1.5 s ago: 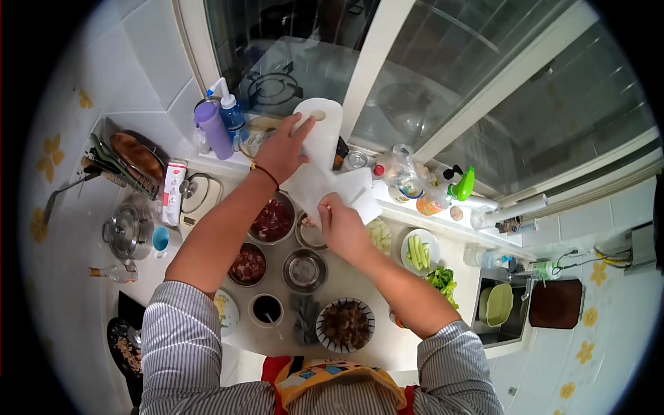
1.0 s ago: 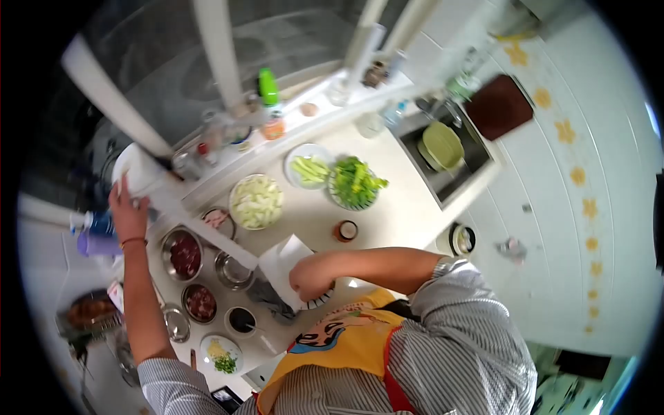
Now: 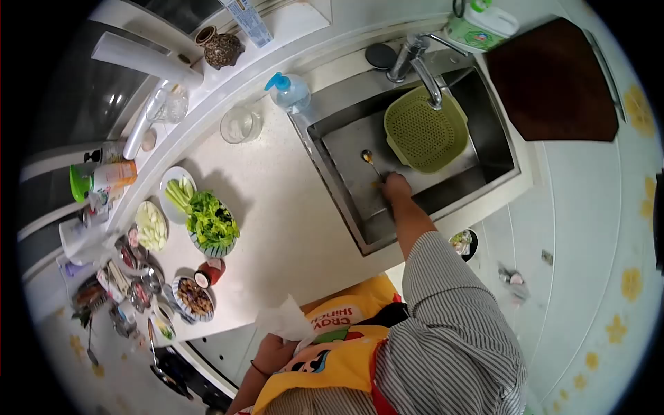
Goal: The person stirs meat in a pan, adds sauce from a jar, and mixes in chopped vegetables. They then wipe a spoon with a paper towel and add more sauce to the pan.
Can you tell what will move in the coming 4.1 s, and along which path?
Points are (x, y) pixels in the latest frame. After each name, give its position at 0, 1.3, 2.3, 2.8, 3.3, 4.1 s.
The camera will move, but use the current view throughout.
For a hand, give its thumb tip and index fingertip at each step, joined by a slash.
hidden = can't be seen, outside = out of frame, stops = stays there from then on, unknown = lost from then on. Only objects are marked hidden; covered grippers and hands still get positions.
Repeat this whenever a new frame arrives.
white paper towel sheet: (287, 322) (342, 197) (370, 227) (395, 276) (366, 342) (280, 283)
long metal spoon: (375, 169) (421, 244) (437, 248) (380, 282) (357, 347) (227, 348)
left hand: (299, 337)/(297, 326) (349, 207)/(343, 203) (350, 254)/(346, 246) (397, 294)/(397, 285) (372, 342)/(362, 329) (220, 347)/(222, 341)
right hand: (382, 184)/(388, 181) (438, 243)/(440, 249) (456, 257)/(452, 256) (404, 283)/(398, 295) (379, 326)/(368, 328) (279, 290)/(276, 275)

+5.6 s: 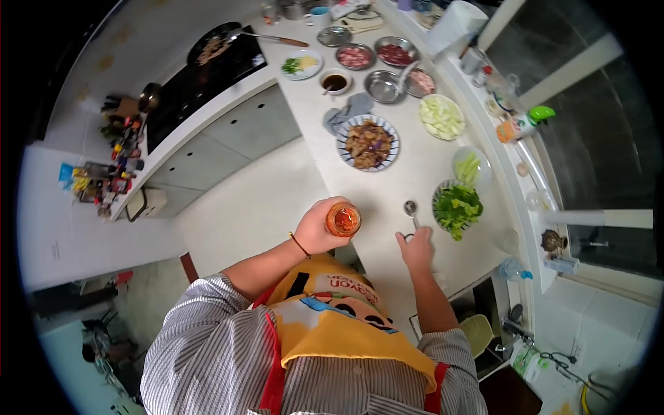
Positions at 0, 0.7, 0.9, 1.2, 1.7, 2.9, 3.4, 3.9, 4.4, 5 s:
white paper towel sheet: (440, 279) (440, 279) (440, 279) (440, 279) (440, 279) (440, 279) (440, 279) (440, 279) (437, 284) (460, 296)
long metal spoon: (415, 221) (152, 63) (118, 63) (121, 59) (152, 35) (200, 28) (323, 39) (493, 338) (483, 347) (488, 336)
glass jar of red chili sauce: (342, 220) (190, 112) (167, 87) (161, 69) (162, 56) (149, 81) (272, 133) (401, 212) stops
left hand: (350, 233)/(347, 204) (184, 117)/(180, 98) (162, 91)/(159, 77) (155, 73)/(152, 63) (158, 59)/(155, 50) (151, 82)/(145, 70) (270, 145)/(280, 119) (401, 231)/(413, 211) (431, 292)/(443, 286) (476, 303)/(478, 302)
right hand: (405, 233)/(417, 235) (185, 58)/(186, 67) (143, 63)/(141, 62) (140, 62)/(137, 62) (164, 27)/(163, 35) (214, 17)/(210, 21) (356, 78)/(349, 66) (479, 357)/(483, 345) (468, 365)/(471, 355) (472, 346)/(474, 334)

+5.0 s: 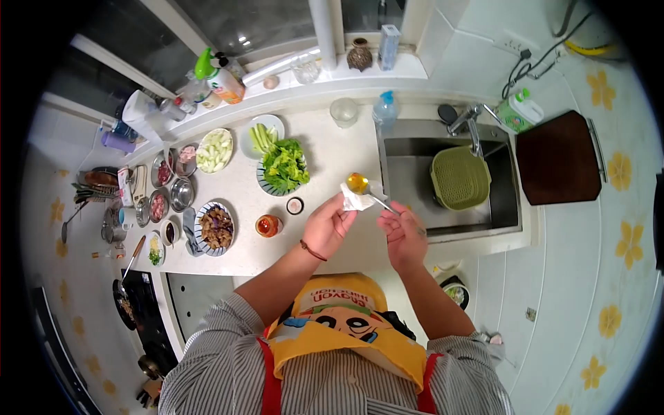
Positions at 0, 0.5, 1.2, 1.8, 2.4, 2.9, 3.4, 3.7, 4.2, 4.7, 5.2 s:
white paper towel sheet: (356, 200) (342, 193) (329, 205) (326, 230) (324, 273) (312, 261) (360, 277) (433, 296) (487, 328) (480, 322) (459, 348)
long metal spoon: (379, 201) (348, 219) (345, 232) (349, 245) (345, 272) (330, 268) (374, 293) (459, 332) (498, 346) (491, 337) (478, 363)
left hand: (340, 200)/(347, 193) (317, 193)/(324, 196) (321, 215)/(325, 208) (332, 237)/(329, 236) (324, 283)/(319, 281) (305, 261)/(309, 261) (360, 289)/(367, 288) (446, 309)/(448, 308) (506, 340)/(506, 335) (501, 331)/(495, 335) (480, 359)/(477, 353)
right hand: (406, 214)/(393, 205) (362, 228)/(351, 216) (357, 243)/(349, 247) (366, 256)/(360, 257) (375, 275)/(374, 275) (356, 281)/(357, 281) (373, 314)/(364, 312) (451, 349)/(443, 348) (496, 354)/(490, 354) (488, 350)/(483, 346) (482, 370)/(479, 366)

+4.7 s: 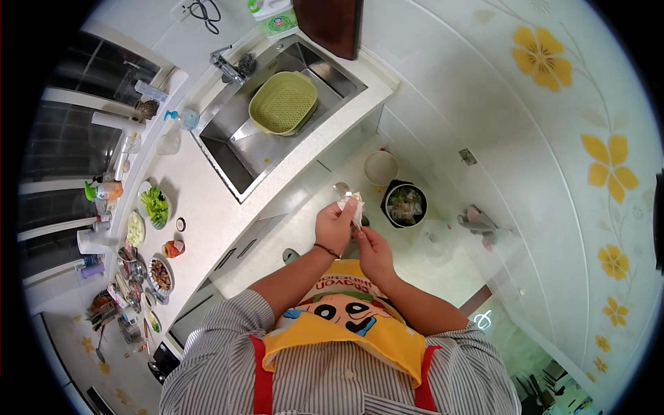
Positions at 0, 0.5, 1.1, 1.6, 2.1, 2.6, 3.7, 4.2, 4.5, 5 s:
white paper towel sheet: (354, 207) (356, 253) (341, 242) (224, 186) hidden hidden hidden (387, 184) hidden hidden
long metal spoon: (352, 216) (370, 258) (425, 245) (349, 178) (344, 177) (319, 163) (347, 179) (419, 242) (418, 231) (253, 154)
left hand: (352, 201)/(358, 211) (358, 251)/(354, 246) (346, 244)/(336, 244) (225, 188)/(223, 185) (257, 130)/(257, 128) (244, 126)/(244, 128) (283, 161)/(281, 159) (386, 182)/(383, 180) (358, 229)/(356, 230) (293, 348)/(291, 338)
right hand: (360, 234)/(354, 234) (386, 264)/(380, 261) (435, 257)/(431, 257) (365, 193)/(361, 196) (348, 189)/(343, 191) (323, 173)/(319, 175) (353, 192)/(348, 194) (418, 256)/(413, 254) (420, 247)/(415, 245) (259, 158)/(264, 157)

